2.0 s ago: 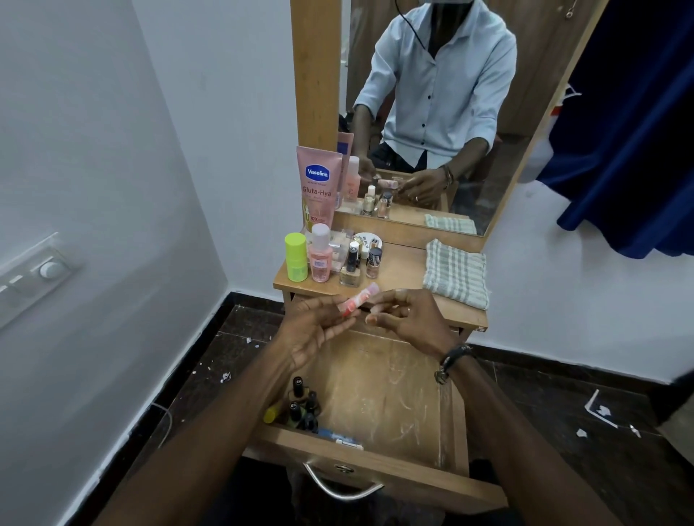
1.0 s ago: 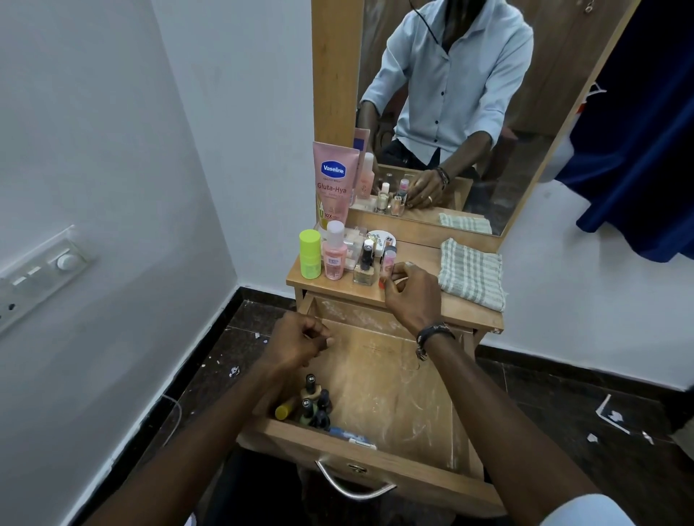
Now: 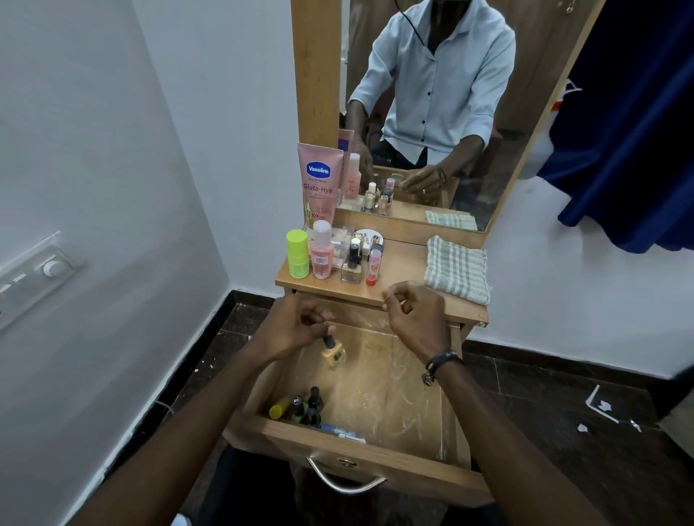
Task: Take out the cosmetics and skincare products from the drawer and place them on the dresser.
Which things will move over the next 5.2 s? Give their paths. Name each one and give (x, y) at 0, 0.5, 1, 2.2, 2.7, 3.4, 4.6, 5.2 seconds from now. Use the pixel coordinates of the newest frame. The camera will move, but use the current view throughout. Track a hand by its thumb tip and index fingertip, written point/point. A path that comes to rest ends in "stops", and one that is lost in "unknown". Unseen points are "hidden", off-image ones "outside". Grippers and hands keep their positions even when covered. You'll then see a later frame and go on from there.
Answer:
yellow nail polish bottle: (333, 349) (380, 310) (399, 241) (397, 232) stops
green nail polish bottle: (298, 410) (298, 410) (298, 410) (298, 410) (301, 409) (353, 356) (400, 247) (403, 242)
yellow lip balm tube: (280, 408) (280, 408) (280, 408) (280, 408) (280, 408) (280, 408) hidden (341, 337)
left hand: (332, 330)/(330, 323) (351, 305)/(346, 296) (300, 360)/(323, 355) (287, 389)/(316, 384) (305, 386)/(313, 374) (350, 331)/(355, 330) (298, 383)/(304, 367) (350, 341)/(340, 337)
right hand: (385, 293)/(385, 293) (381, 325)/(379, 314) (397, 249)/(397, 246) (440, 237)/(435, 235) (425, 281)/(420, 277) (350, 360)/(348, 352) (407, 255)/(405, 249) (365, 336)/(363, 314)

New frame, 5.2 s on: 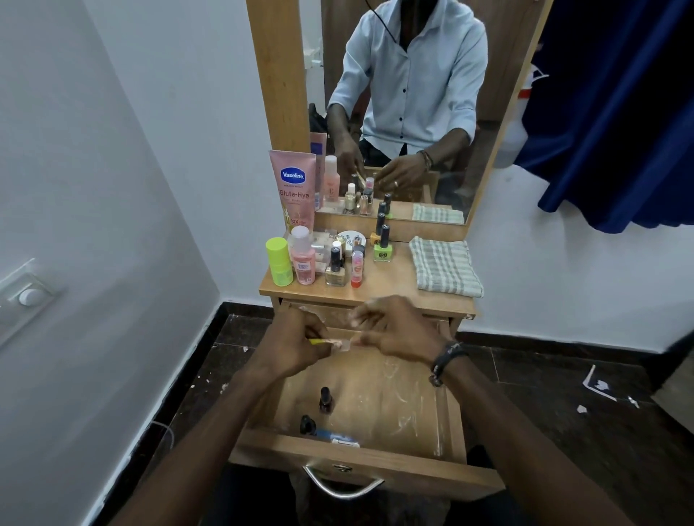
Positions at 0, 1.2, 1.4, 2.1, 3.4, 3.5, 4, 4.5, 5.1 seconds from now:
yellow lip balm tube: (329, 343) (374, 266) stops
dark red nail polish bottle: (325, 400) (326, 394) (326, 393) (335, 358) (386, 258) stops
black nail polish with pale label: (307, 425) (307, 425) (307, 425) (307, 425) (307, 425) (307, 425) (307, 425) (317, 419) (387, 310)
left hand: (337, 346)/(328, 342) (330, 405)/(338, 388) (329, 401)/(338, 387) (332, 358)/(333, 342) (309, 402)/(314, 385) (311, 406)/(315, 387) (305, 417)/(317, 396) (321, 398)/(331, 403) (352, 362)/(347, 357)
right hand: (352, 340)/(349, 317) (371, 268)/(373, 267) (371, 274)/(368, 266) (372, 296)/(376, 296) (390, 273)/(385, 261) (394, 275)/(385, 261) (396, 271)/(395, 261) (388, 294)/(387, 290) (382, 323)/(381, 308)

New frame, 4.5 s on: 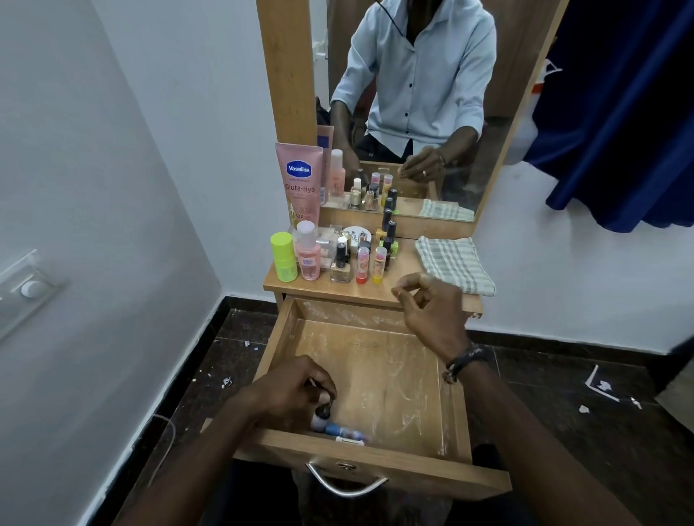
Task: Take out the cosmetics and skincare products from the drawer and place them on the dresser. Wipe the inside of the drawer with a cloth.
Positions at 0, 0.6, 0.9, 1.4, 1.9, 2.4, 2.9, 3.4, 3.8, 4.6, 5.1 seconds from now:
black nail polish with pale label: (321, 416) (393, 307) (412, 246) (411, 242) stops
blue lip balm tube: (344, 432) (344, 432) (344, 432) (353, 436) (355, 434) (368, 351) (385, 331) (406, 258) (397, 262) stops
left hand: (325, 395)/(335, 400) (356, 360)/(351, 354) (338, 425)/(349, 407) (339, 421)/(348, 420) (348, 425)/(347, 422) (360, 358)/(366, 358) (381, 344)/(382, 335) (373, 365)/(375, 369) (373, 365)/(375, 373) (375, 370)/(376, 375) (376, 371)/(376, 376)
right hand: (394, 291)/(393, 287) (387, 320)/(386, 305) (406, 256)/(410, 245) (405, 251)/(410, 243) (421, 245)/(419, 240) (398, 322)/(400, 321) (383, 335)/(379, 327) (404, 261)/(407, 262) (394, 267)/(398, 263) (457, 275)/(449, 250) (451, 282)/(448, 277)

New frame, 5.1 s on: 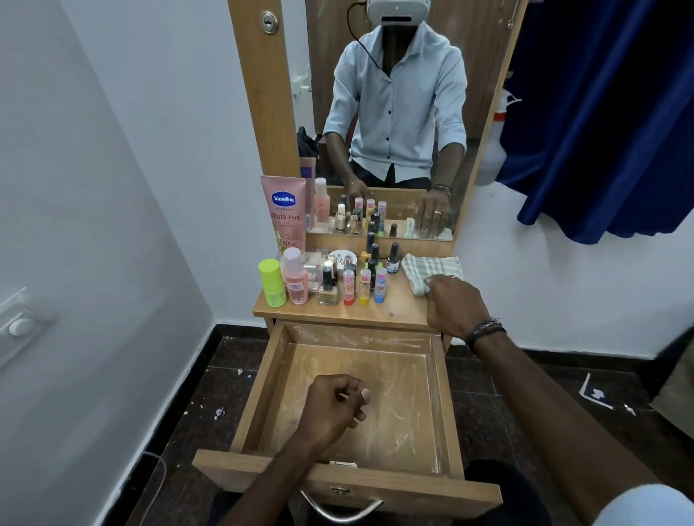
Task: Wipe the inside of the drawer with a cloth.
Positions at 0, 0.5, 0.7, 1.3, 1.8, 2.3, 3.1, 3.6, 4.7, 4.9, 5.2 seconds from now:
green and white checked cloth: (432, 272) (450, 311) (431, 353) (394, 367) (325, 343) (302, 365) (297, 363) (311, 358) (399, 391) (400, 424) (396, 443)
left hand: (366, 391)/(367, 396) (386, 361)/(384, 353) (393, 346)/(397, 341) (274, 345)/(276, 344) (270, 360)/(275, 364) (265, 363)/(269, 367) (264, 366)/(268, 372) (266, 364)/(272, 367) (263, 363)/(268, 360) (263, 363)/(267, 360) (265, 364)/(268, 368)
right hand: (434, 299)/(431, 294) (476, 277)/(454, 289) (436, 307)/(412, 329) (388, 358)/(383, 348) (336, 360)/(324, 346) (307, 400)/(293, 357) (290, 399)/(291, 357) (309, 386)/(313, 347) (382, 392)/(385, 383) (380, 412)/(386, 404) (389, 401)/(395, 396)

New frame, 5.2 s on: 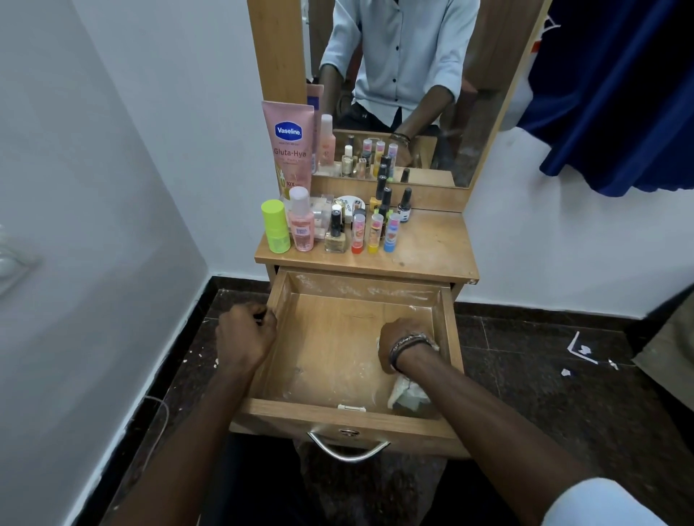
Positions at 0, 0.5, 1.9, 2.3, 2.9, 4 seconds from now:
green and white checked cloth: (410, 388) (410, 328) (412, 393) (409, 401) (389, 397) (286, 378)
right hand: (395, 350)/(400, 346) (392, 310)/(394, 314) (392, 371)/(404, 368) (402, 368)/(394, 360) (370, 376)/(373, 373) (274, 378)/(274, 364)

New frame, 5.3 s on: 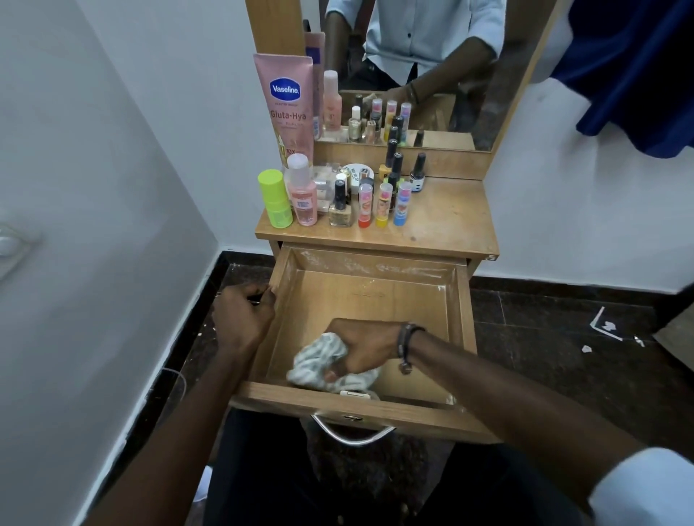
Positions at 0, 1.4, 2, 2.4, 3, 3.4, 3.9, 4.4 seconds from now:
green and white checked cloth: (326, 364) (305, 337) (277, 352) (291, 289) (280, 354) (290, 300) (305, 275) (414, 284)
left hand: (270, 290)/(272, 289) (270, 285)/(272, 298) (270, 292)/(273, 299) (266, 285)/(268, 305) (268, 287)/(267, 308) (266, 293)/(260, 317) (267, 290)/(266, 312) (264, 294)/(273, 304)
right hand: (326, 376)/(334, 377) (305, 326)/(298, 325) (273, 342)/(266, 338) (285, 266)/(278, 266) (278, 358)/(275, 349) (274, 290)/(273, 278) (317, 290)/(303, 263) (405, 297)/(400, 281)

